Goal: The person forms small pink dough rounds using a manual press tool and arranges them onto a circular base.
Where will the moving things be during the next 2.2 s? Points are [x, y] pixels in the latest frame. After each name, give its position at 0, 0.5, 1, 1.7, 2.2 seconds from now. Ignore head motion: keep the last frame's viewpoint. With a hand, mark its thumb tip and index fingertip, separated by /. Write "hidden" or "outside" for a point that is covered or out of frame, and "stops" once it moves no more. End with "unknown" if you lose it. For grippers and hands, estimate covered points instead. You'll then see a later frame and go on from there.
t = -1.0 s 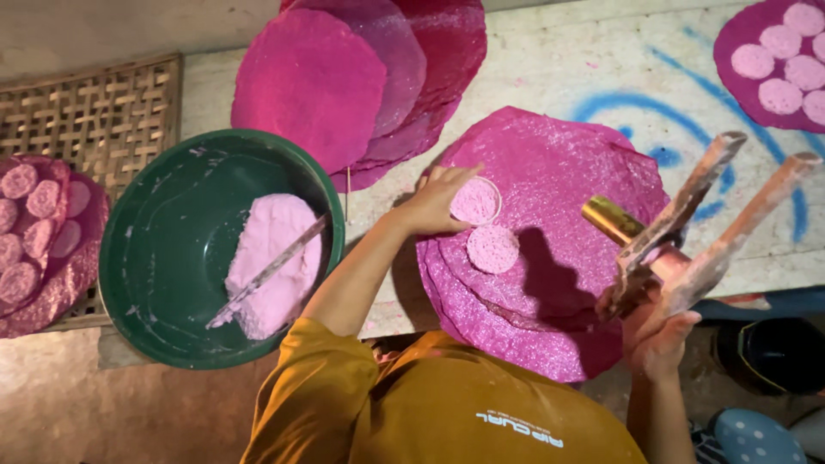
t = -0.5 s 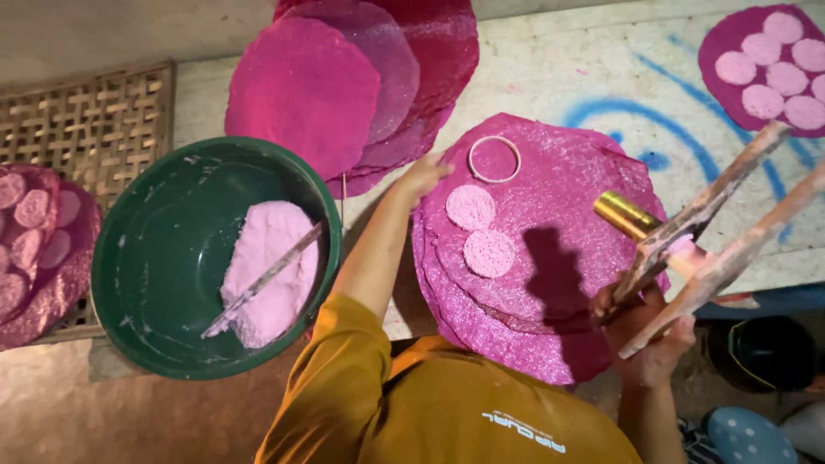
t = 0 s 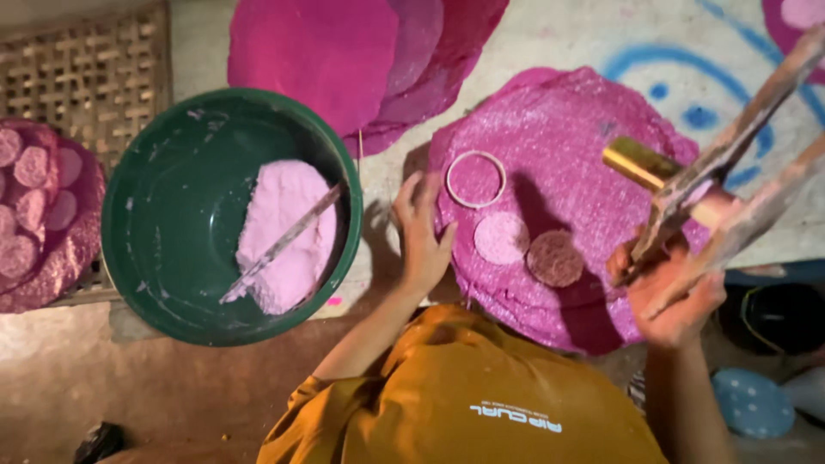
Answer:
wooden dough press with brass nozzle: [703, 204] [641, 194] [515, 146] [499, 141] [516, 128]
left hand: [453, 229]/[438, 189] [487, 205]/[485, 176] [382, 86]/[420, 100] [396, 87]/[417, 99] [400, 55]/[423, 79]
right hand: [730, 284]/[651, 236] [683, 254]/[614, 219] [561, 152]/[582, 208] [540, 149]/[555, 169] [562, 130]/[585, 170]

